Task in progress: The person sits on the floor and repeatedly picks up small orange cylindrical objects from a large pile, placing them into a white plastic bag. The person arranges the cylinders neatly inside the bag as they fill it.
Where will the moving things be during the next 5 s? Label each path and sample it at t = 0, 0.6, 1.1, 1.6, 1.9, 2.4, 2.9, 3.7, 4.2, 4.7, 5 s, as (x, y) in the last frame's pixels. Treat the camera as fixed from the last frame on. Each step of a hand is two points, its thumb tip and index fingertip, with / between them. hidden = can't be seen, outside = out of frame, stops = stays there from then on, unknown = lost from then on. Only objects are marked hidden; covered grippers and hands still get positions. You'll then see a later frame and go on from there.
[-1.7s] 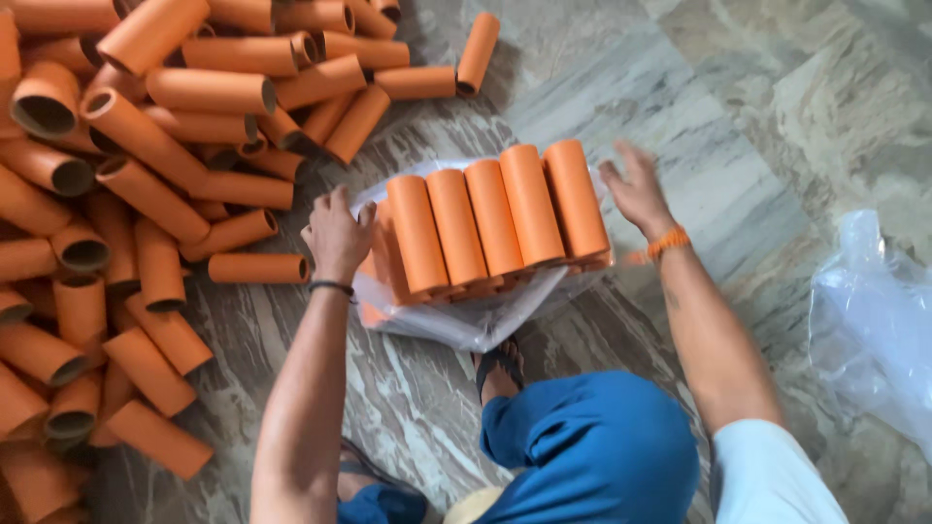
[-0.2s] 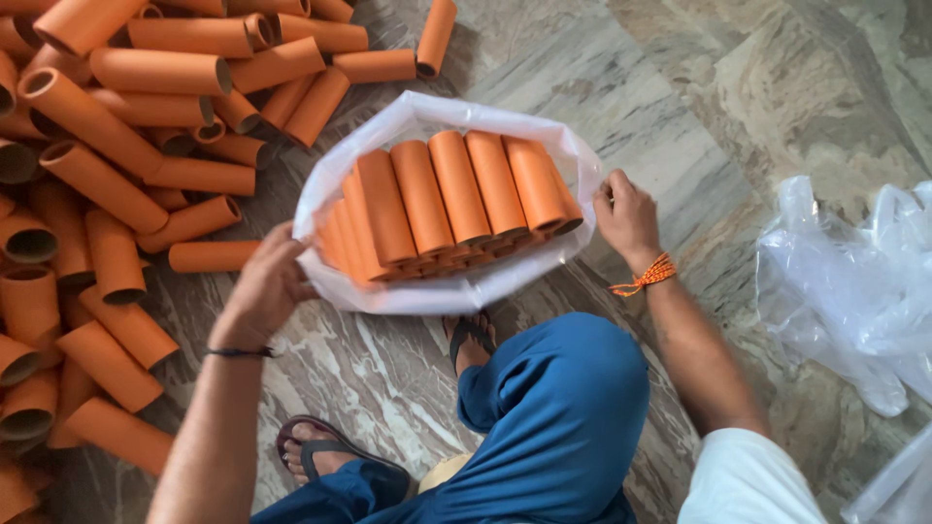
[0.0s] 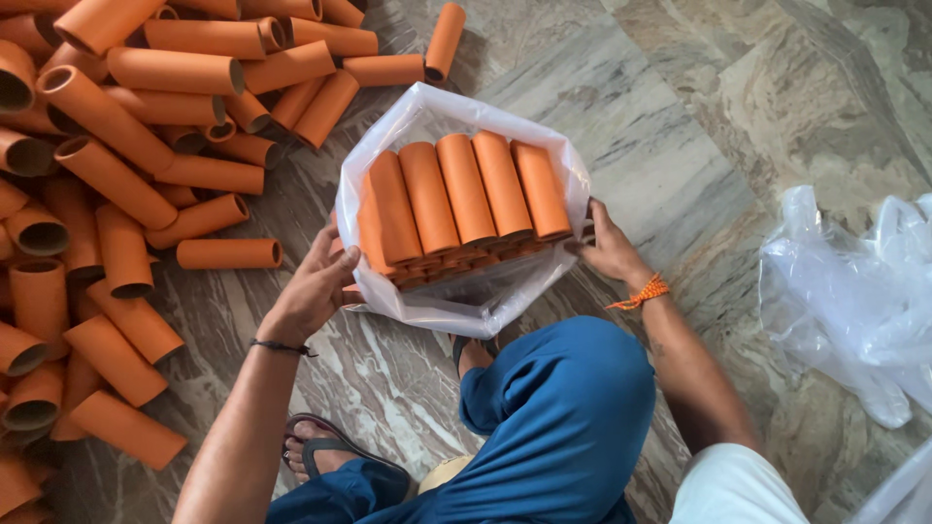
translucent white plastic bag: (463, 215) (457, 214) (451, 198) (447, 213) (461, 211) (442, 206) (445, 182) stops
bunch of orange tubes: hidden hidden hidden hidden hidden hidden hidden hidden hidden (53, 505) outside
bunch of orange tubes: hidden hidden hidden hidden hidden hidden hidden hidden outside outside (115, 481)
left hand: (348, 248)/(349, 224) (304, 224)/(297, 220) (248, 232)/(258, 220) (235, 233)/(260, 223) (238, 231)/(265, 219) (215, 217)/(243, 210) (161, 315)/(145, 303) outside outside outside/(19, 516) outside
right hand: (569, 235)/(580, 205) (584, 160)/(576, 157) (408, 256)/(390, 221) (310, 315)/(299, 292) (310, 296)/(297, 274) (382, 264)/(362, 238) (310, 287)/(303, 281) outside outside (37, 458)/outside (176, 475)/(132, 491)

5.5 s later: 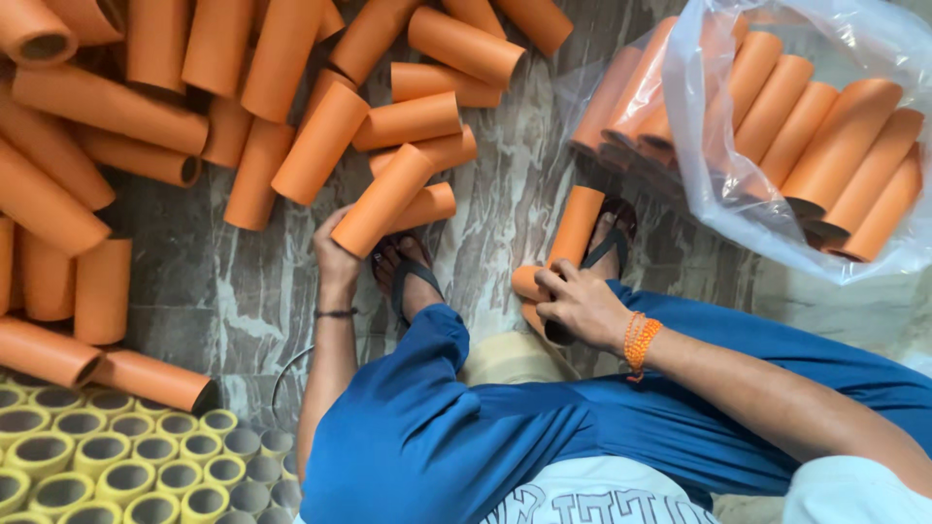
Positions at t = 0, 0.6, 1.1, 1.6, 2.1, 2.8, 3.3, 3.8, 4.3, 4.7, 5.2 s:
translucent white plastic bag: (765, 131) (765, 131) (765, 131) (765, 131) (765, 131) (765, 131) (765, 131) (765, 131) (765, 131) (765, 131) (722, 153)
bunch of orange tubes: (384, 201) (362, 139) (389, 123) (371, 200) (418, 244) (310, 109) (326, 208) (697, 53) (818, 26) (776, 49) (776, 49)
bunch of orange tubes: (553, 277) (579, 232) outside (508, 61) (419, 77) (421, 95) (509, 126) outside outside outside outside
left hand: (367, 228)/(357, 207) (338, 156)/(291, 123) (345, 130)/(319, 105) (333, 189)/(339, 172) (373, 259)/(369, 236) (250, 158)/(259, 136) (349, 223)/(352, 209) (730, 65)/(807, 27) (802, 147)/(834, 122) outside outside
right hand: (555, 317)/(547, 309) (604, 194)/(600, 186) (542, 10)/outside (559, 71)/(534, 75) (460, 127)/(469, 91) (463, 122)/(468, 97) (506, 160)/(491, 153) outside (847, 190)/(880, 171) outside outside

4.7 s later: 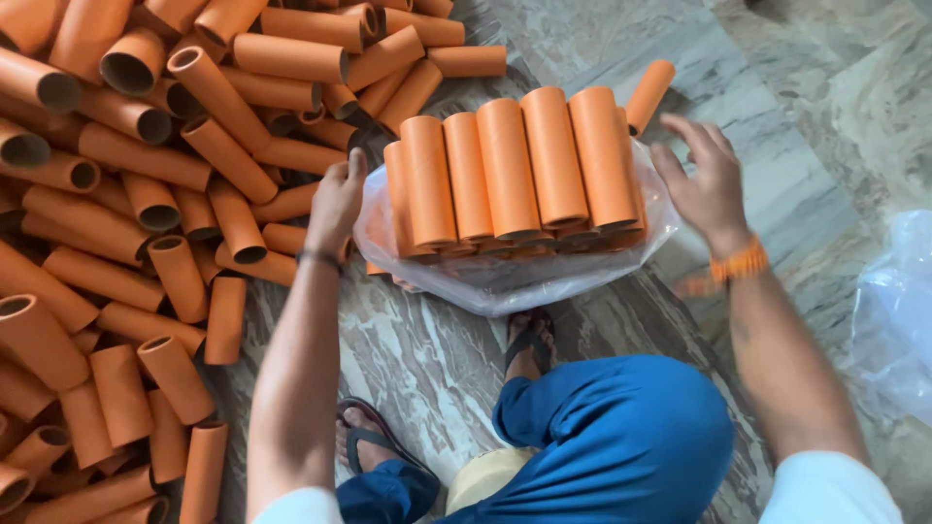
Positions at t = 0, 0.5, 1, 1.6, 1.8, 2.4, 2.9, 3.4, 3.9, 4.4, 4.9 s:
translucent white plastic bag: (513, 240) (524, 248) (528, 203) (516, 206) (508, 212) (524, 225) (520, 231) (552, 231) (520, 237) (515, 189) (515, 189)
bunch of orange tubes: hidden hidden hidden hidden hidden hidden hidden hidden hidden (273, 432) (230, 452)
left hand: (362, 151)/(354, 167) (403, 141)/(398, 159) (378, 168)/(355, 157) (326, 207)/(328, 209) (346, 221)/(334, 211) (660, 280)/(674, 244) (680, 255)/(684, 225) (394, 243)/(368, 220) (337, 265)/(324, 247) (295, 503)/(279, 469) (281, 474)/(260, 460)
right hand: (657, 164)/(661, 146) (644, 151)/(643, 172) (697, 136)/(713, 135) (748, 158)/(757, 145) (690, 195)/(702, 172) (757, 230)/(753, 208) (747, 234)/(745, 201) (632, 257)/(621, 231) (526, 293)/(506, 264) (320, 395)/(288, 362) (160, 351)/(123, 369)

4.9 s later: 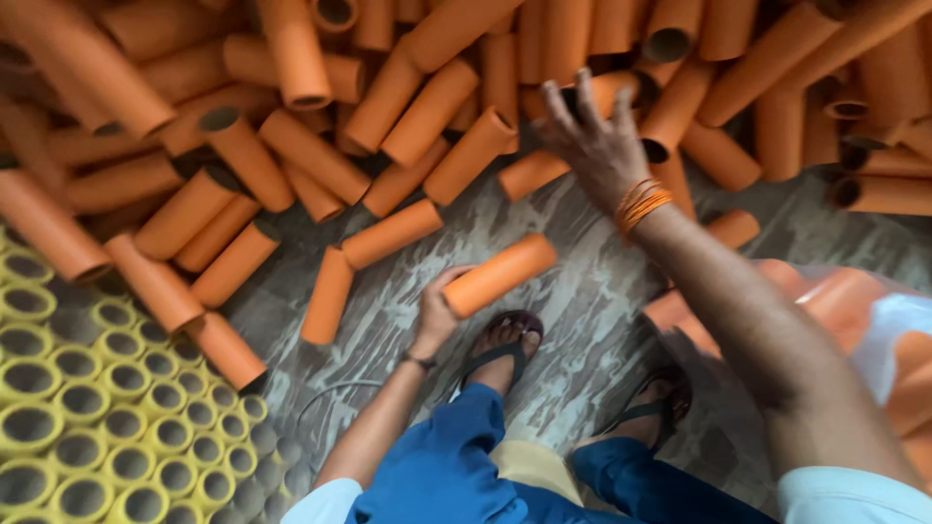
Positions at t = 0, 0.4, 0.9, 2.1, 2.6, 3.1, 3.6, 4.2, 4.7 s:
bunch of orange tubes: (499, 275) (312, 340) (368, 367) (470, 309) (441, 262) (430, 245) (393, 182) (360, 136) (321, 314)
bunch of orange tubes: (590, 99) (586, 143) (532, 228) (687, 155) (659, 237) (605, 294) outside outside (583, 342)
left hand: (462, 300)/(467, 275) (295, 367)/(298, 359) (329, 372)/(323, 336) (438, 346)/(450, 336) (411, 294)/(417, 286) (408, 288)/(414, 279) (326, 234)/(351, 212) (313, 168)/(333, 151) (310, 349)/(314, 336)
right hand: (565, 143)/(535, 117) (621, 143)/(633, 125) (569, 217)/(578, 194) (714, 212)/(687, 196) (693, 273)/(671, 251) (644, 326)/(635, 303) (776, 17)/outside (757, 53)/outside (593, 376)/(591, 346)

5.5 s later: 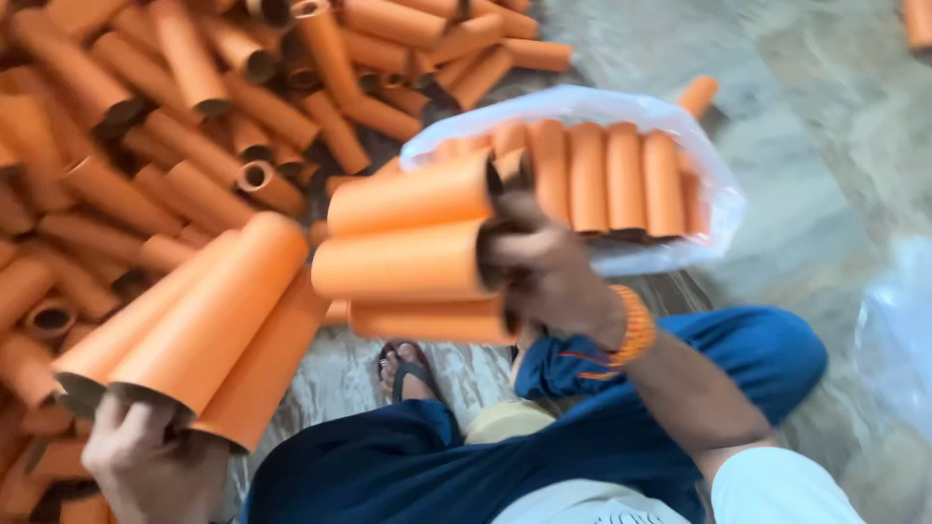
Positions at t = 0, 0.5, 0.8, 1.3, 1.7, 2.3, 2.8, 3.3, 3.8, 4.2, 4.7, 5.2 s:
translucent white plastic bag: (582, 182) (582, 182) (582, 182) (546, 228) (558, 220) (574, 196) (583, 193) (557, 171) (580, 171) (573, 178) (607, 160) (631, 191)
bunch of orange tubes: (204, 332) (560, 126) (578, 130) stops
bunch of orange tubes: (415, 247) (677, 136) (682, 159) stops
left hand: (226, 401)/(206, 381) (585, 196)/(598, 170) (563, 245)/(575, 194) (515, 70)/(480, 110) (524, 81)/(506, 93) (499, 163)/(502, 157) (552, 121)/(546, 125) (642, 174)/(675, 126) (765, 227)/(785, 203) (754, 232)/(768, 198) (513, 67)/(506, 72) (538, 144)/(538, 102)
right hand: (514, 293)/(514, 275) (646, 198)/(656, 178) (698, 236)/(709, 213) (745, 133)/(704, 161) (732, 135)/(737, 143) (756, 230)/(748, 219) (786, 185)/(768, 187) (809, 179)/(807, 166) (855, 164)/(861, 148) (837, 162)/(828, 149) (868, 140)/(879, 121) (652, 206)/(643, 145)

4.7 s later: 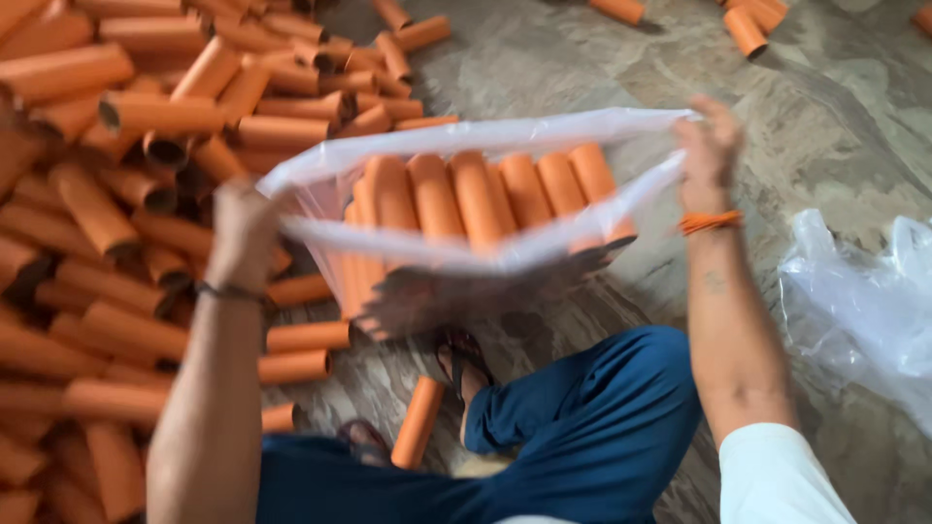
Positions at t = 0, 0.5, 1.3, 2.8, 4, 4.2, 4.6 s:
translucent white plastic bag: (478, 211) (493, 241) (471, 216) (420, 259) stops
bunch of orange tubes: hidden hidden hidden (307, 413) (262, 410) (184, 362) (100, 412)
bunch of orange tubes: hidden hidden hidden (315, 496) outside outside outside
left hand: (296, 198)/(296, 203) (332, 268)/(324, 226) (254, 232)/(244, 211) (380, 490)/(304, 504) outside outside outside
right hand: (657, 130)/(660, 110) (485, 271)/(446, 222) (299, 270)/(301, 262) (332, 410)/(329, 402) (248, 425)/(237, 412) (204, 412)/(184, 384) (146, 404)/(119, 403)

